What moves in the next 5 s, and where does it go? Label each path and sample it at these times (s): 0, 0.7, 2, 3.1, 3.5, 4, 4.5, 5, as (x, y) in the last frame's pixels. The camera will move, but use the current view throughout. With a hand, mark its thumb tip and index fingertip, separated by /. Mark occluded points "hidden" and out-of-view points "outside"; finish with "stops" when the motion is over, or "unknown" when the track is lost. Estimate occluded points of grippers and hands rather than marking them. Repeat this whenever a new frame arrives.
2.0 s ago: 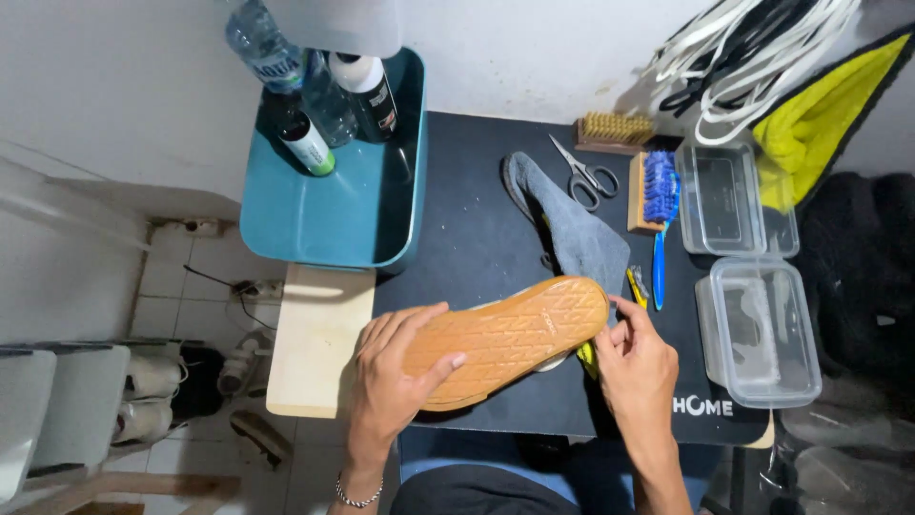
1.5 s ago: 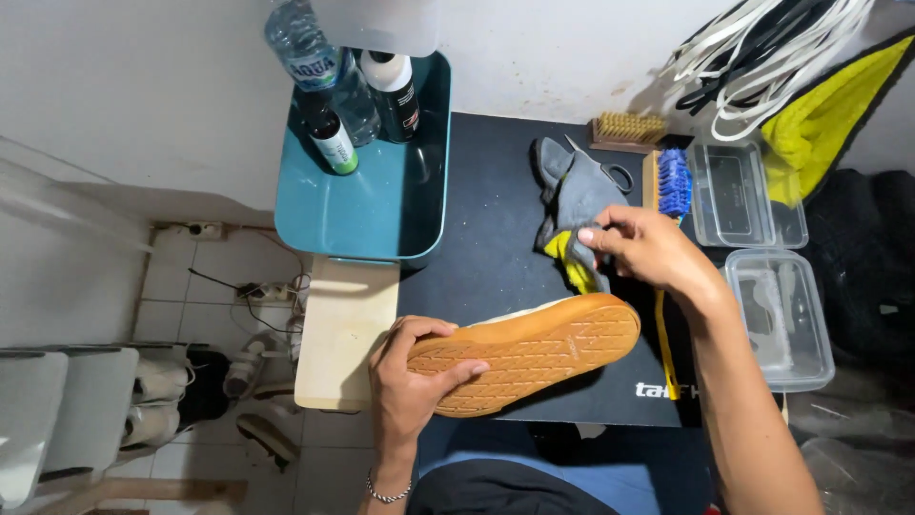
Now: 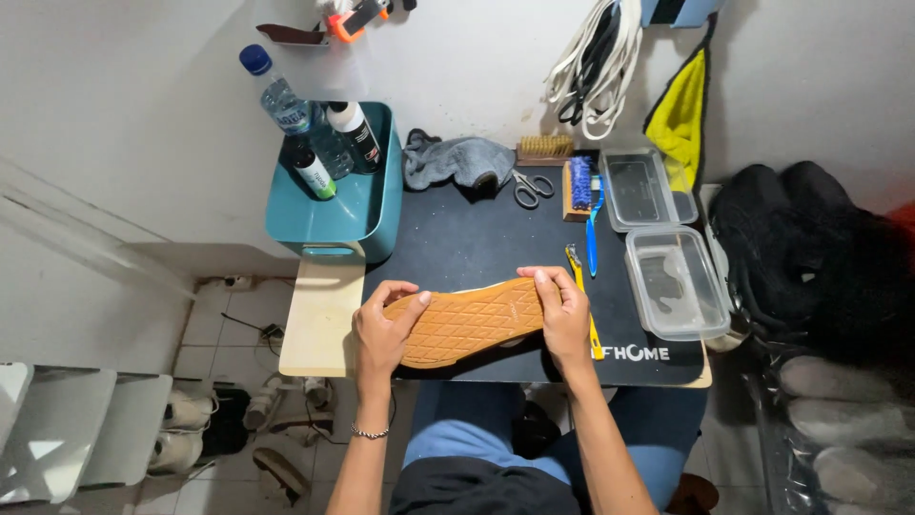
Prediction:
shoe with tan rubber sole: (466, 323) (467, 324) (465, 308) (481, 305) (481, 305) (483, 307) (484, 305) (481, 299)
yellow-handled small brush: (588, 300) (588, 300) (588, 300) (582, 304) (578, 323) (604, 345) (697, 308) (734, 298)
left hand: (430, 296)/(416, 294) (424, 296)/(411, 294) (412, 283)/(407, 296) (418, 300)/(414, 302) (418, 299)/(415, 298) (421, 298)/(421, 301) (422, 297)/(424, 304) (442, 301)/(431, 294)
right hand: (539, 271)/(522, 270) (525, 313)/(546, 274) (581, 309)/(553, 266) (572, 306)/(583, 277) (575, 322)/(581, 294) (599, 323)/(604, 320) (683, 295)/(679, 289) (714, 284)/(740, 253)

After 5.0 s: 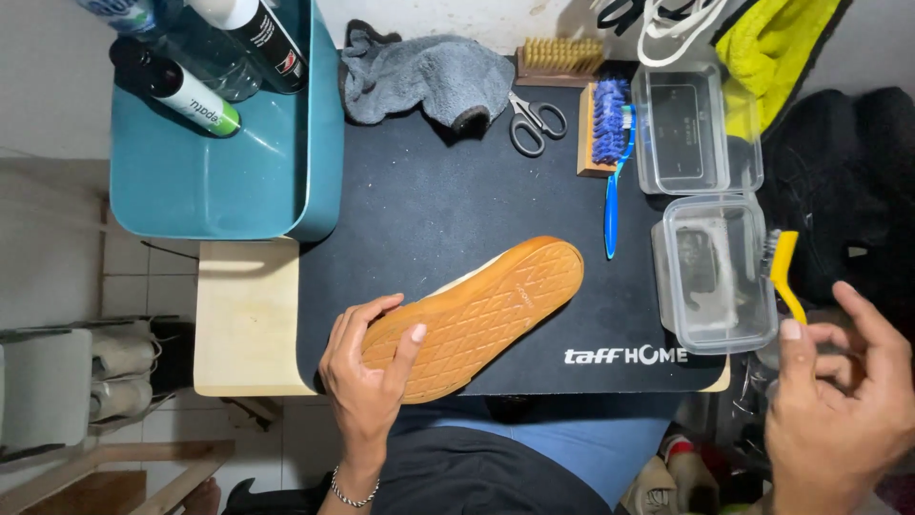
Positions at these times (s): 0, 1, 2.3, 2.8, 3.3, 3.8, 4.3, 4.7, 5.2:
yellow-handled small brush: (801, 320) (748, 335) (553, 364) (537, 388) (539, 386) (541, 351) (540, 350) (543, 354) (562, 346)
left hand: (418, 323)/(403, 306) (465, 344)/(461, 268) (538, 235)/(548, 218) (538, 234)/(547, 221) (538, 235)/(544, 221) (535, 234)/(544, 222) (533, 234)/(544, 221) (536, 238)/(545, 220) (544, 238)/(552, 221)
right hand: (796, 321)/(850, 286) (742, 337)/(798, 298) (560, 370)/(551, 324) (547, 393)/(533, 350) (541, 393)/(537, 344) (542, 352)/(535, 304) (540, 350)/(533, 302) (532, 362)/(529, 310) (567, 346)/(550, 299)

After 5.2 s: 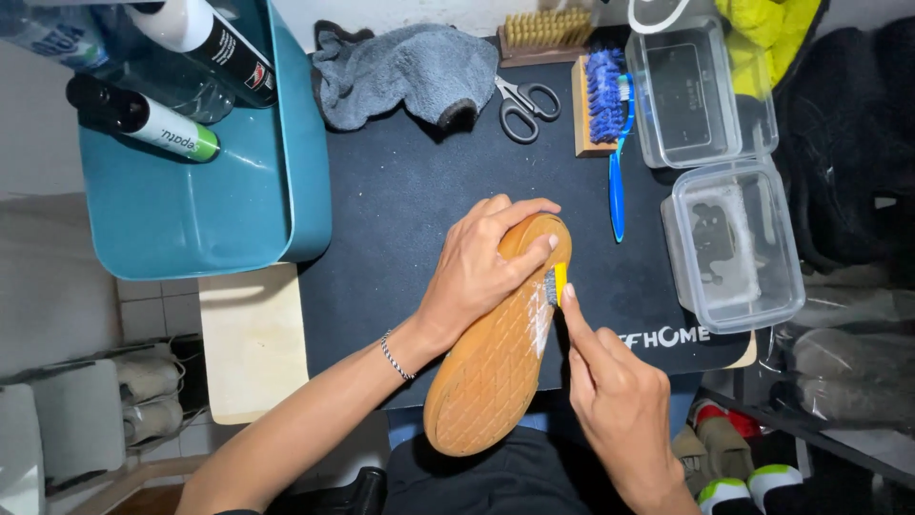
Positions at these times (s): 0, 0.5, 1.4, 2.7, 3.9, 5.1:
yellow-handled small brush: (582, 343) (580, 364) (584, 381) (643, 324) (632, 323) (626, 351)
left hand: (552, 235)/(559, 214) (546, 231)/(556, 211) (547, 232)/(557, 213) (578, 253)/(585, 226) (576, 251)/(579, 226) (574, 233)/(581, 226)
right hand: (586, 340)/(565, 295) (582, 363)/(567, 317) (576, 379)/(564, 323) (579, 332)/(592, 329) (573, 327)/(576, 328) (572, 324)/(582, 335)

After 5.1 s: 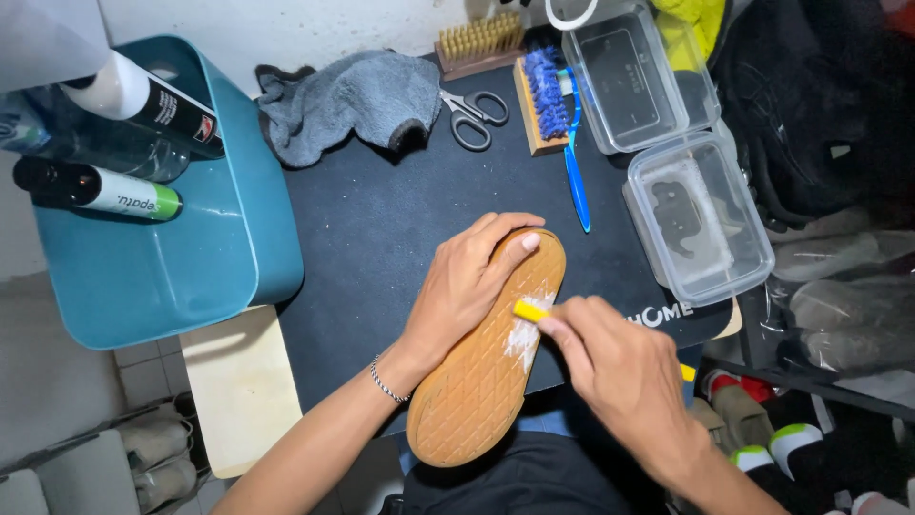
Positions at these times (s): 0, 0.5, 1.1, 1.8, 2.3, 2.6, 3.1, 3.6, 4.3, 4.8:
yellow-handled small brush: (606, 342) (591, 349) (578, 339) (548, 362) (551, 393) (536, 357) (536, 355) (532, 355) (551, 361) (538, 365)
left hand: (532, 235)/(542, 226) (527, 233)/(537, 224) (514, 227)/(518, 225) (503, 227)/(515, 222) (501, 226)/(511, 221) stops
right hand: (550, 324)/(563, 332) (531, 336)/(552, 333) (550, 322)/(561, 328) (527, 339)/(543, 355) (523, 382)/(536, 388) (515, 338)/(526, 348) (512, 333)/(526, 346) (510, 330)/(526, 349) (532, 345)/(525, 306) (529, 353)/(515, 315)

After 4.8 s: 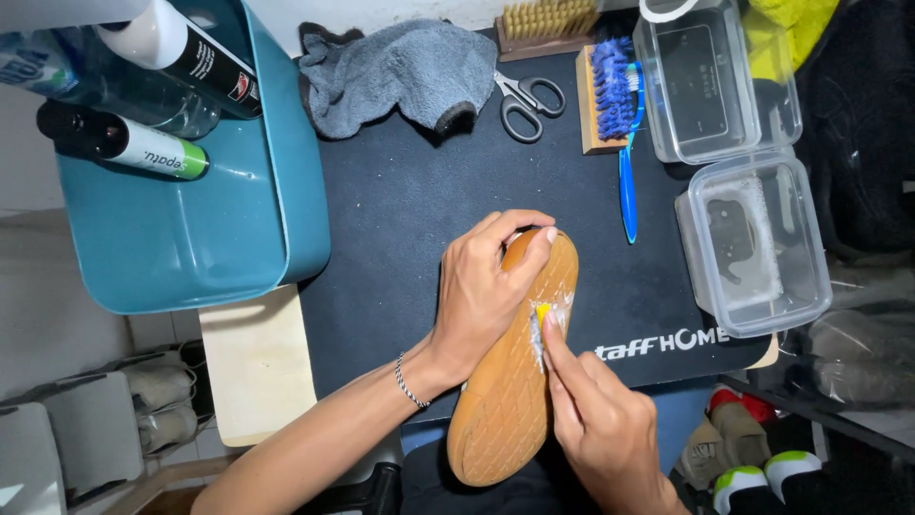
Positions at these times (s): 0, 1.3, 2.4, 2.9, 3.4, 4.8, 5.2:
yellow-handled small brush: (566, 379) (568, 403) (572, 361) (565, 373) (565, 385) (639, 361) (597, 373)
left hand: (544, 234)/(553, 229) (545, 230)/(554, 227) (550, 224)/(559, 227) (550, 224)/(556, 227) (549, 223)/(556, 226) (599, 235)/(606, 247) (595, 237)/(601, 248)
right hand: (557, 364)/(548, 324) (555, 388)/(545, 345) (558, 343)/(550, 302) (554, 363)/(545, 315) (552, 372)/(545, 321) (588, 325)/(593, 330) (539, 352)/(553, 357)

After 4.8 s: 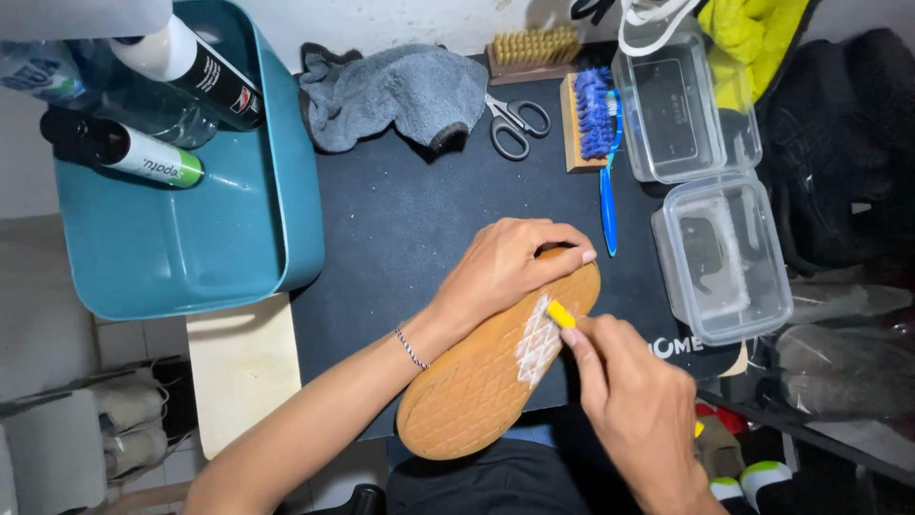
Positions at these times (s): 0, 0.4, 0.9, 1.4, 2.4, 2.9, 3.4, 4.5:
yellow-handled small brush: (623, 369) (585, 381) (621, 337) (586, 362) (611, 304) (627, 328) (617, 278) (605, 283)
right hand: (575, 335)/(579, 340) (529, 361)/(542, 366) (565, 308)/(581, 314) (527, 350)/(541, 349) (567, 325)/(550, 322) (564, 329)/(578, 330) (574, 294)/(546, 292) (577, 306)/(555, 314)

